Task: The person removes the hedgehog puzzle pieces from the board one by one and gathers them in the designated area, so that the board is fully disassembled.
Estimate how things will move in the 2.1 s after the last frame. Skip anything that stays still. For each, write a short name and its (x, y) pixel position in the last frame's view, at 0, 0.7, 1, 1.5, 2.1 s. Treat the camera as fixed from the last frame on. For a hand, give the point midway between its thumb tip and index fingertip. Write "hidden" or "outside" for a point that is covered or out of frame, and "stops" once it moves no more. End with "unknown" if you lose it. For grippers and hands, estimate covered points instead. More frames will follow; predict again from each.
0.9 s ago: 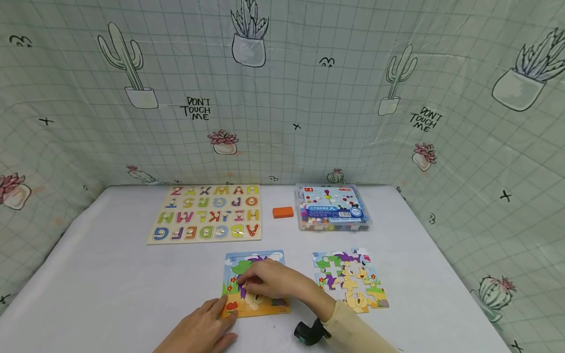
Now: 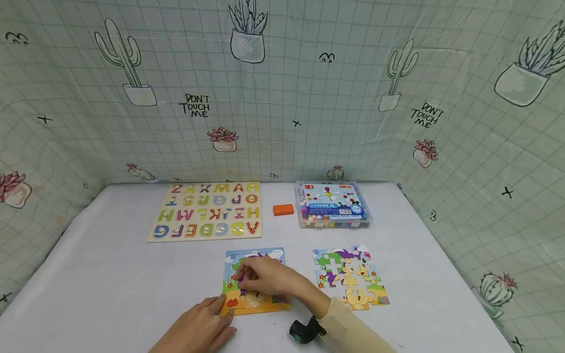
corner puzzle piece with red mushroom: (232, 301) (233, 300) (235, 296) (271, 295) (326, 303)
right hand: (242, 281) (241, 282) (244, 279) (276, 278) (328, 287)

